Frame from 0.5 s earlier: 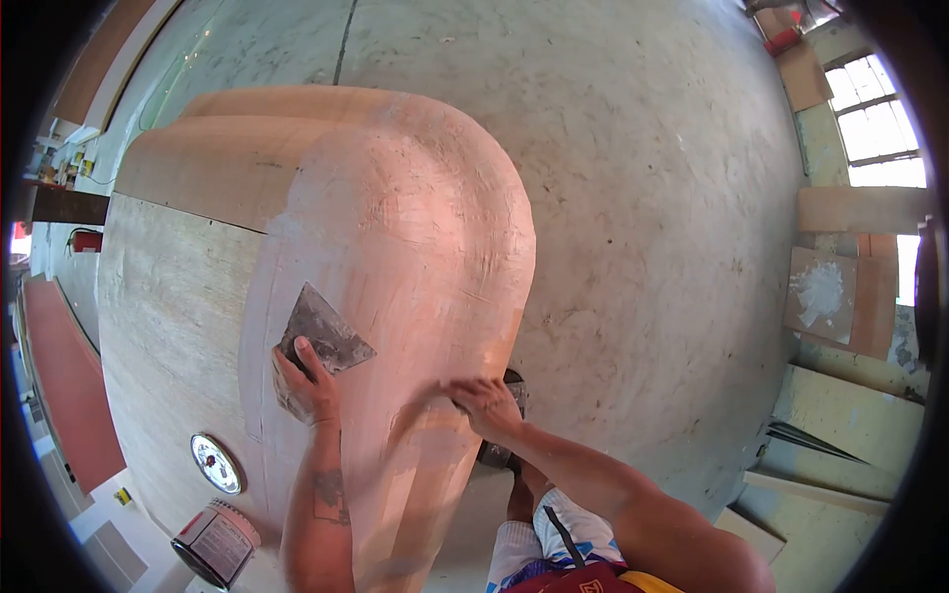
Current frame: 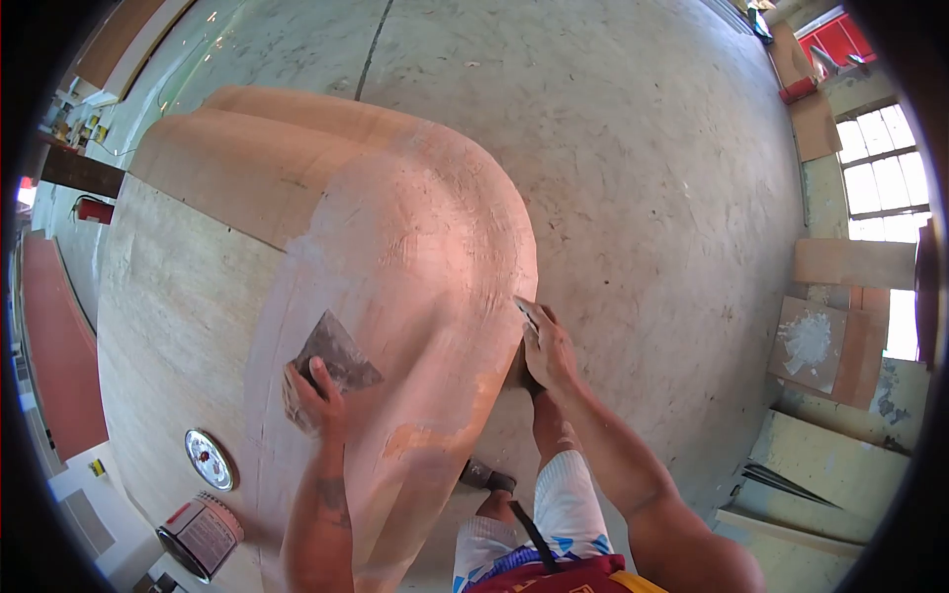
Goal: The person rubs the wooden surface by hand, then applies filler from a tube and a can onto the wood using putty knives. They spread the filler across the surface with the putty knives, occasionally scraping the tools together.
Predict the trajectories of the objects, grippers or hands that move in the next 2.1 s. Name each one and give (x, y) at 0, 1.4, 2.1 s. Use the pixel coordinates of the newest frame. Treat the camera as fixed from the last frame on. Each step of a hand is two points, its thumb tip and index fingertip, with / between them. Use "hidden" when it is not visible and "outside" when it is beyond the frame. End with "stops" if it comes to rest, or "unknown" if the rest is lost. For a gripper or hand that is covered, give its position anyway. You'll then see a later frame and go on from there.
filler-smeared putty knife: (526, 316) (404, 174) (317, 202)
right hand: (532, 329)/(520, 301) (413, 195)/(394, 152) (334, 209)/(314, 194)

